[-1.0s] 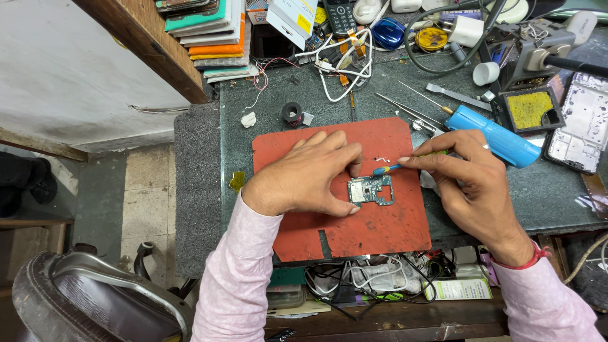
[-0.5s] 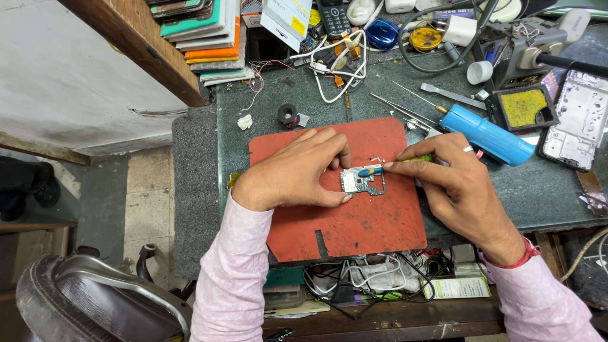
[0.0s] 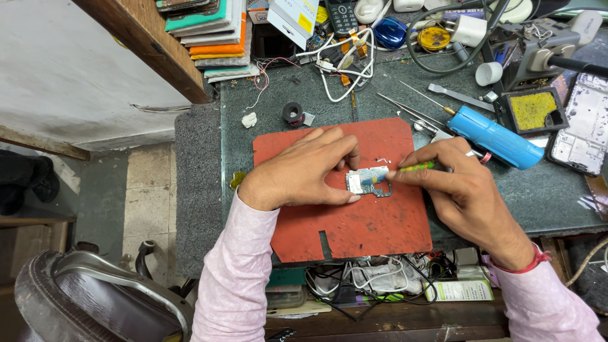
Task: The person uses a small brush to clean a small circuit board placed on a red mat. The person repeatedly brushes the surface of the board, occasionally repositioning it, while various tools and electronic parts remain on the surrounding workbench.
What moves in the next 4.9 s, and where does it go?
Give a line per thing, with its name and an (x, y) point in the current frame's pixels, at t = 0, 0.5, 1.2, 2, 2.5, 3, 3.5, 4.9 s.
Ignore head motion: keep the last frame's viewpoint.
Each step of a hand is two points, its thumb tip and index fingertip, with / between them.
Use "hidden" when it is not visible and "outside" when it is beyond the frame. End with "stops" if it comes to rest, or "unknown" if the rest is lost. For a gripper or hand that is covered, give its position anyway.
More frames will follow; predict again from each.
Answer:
right hand: (427, 181)/(394, 175) (433, 183)/(397, 175) (429, 183)/(394, 177) (437, 184)/(400, 180) (440, 182)/(406, 178) (435, 182)/(407, 176) (436, 184)/(403, 182) (436, 185)/(401, 182)

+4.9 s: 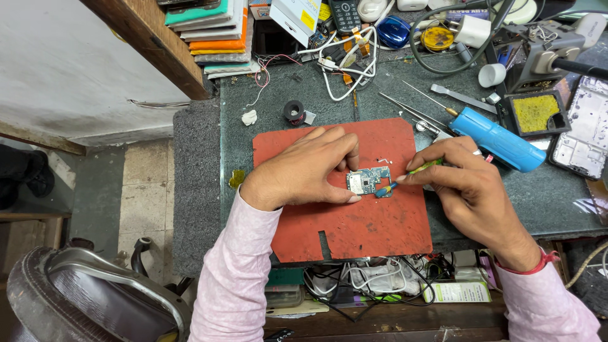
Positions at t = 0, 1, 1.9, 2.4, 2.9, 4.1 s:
small green brush with blue head: (409, 175) (399, 173) (402, 171) (402, 173) (401, 169) (398, 167)
right hand: (438, 186)/(404, 182) (426, 184)/(395, 176) (426, 187)/(392, 172) (424, 189)/(389, 177) (428, 181)/(390, 172) (420, 178)/(386, 171)

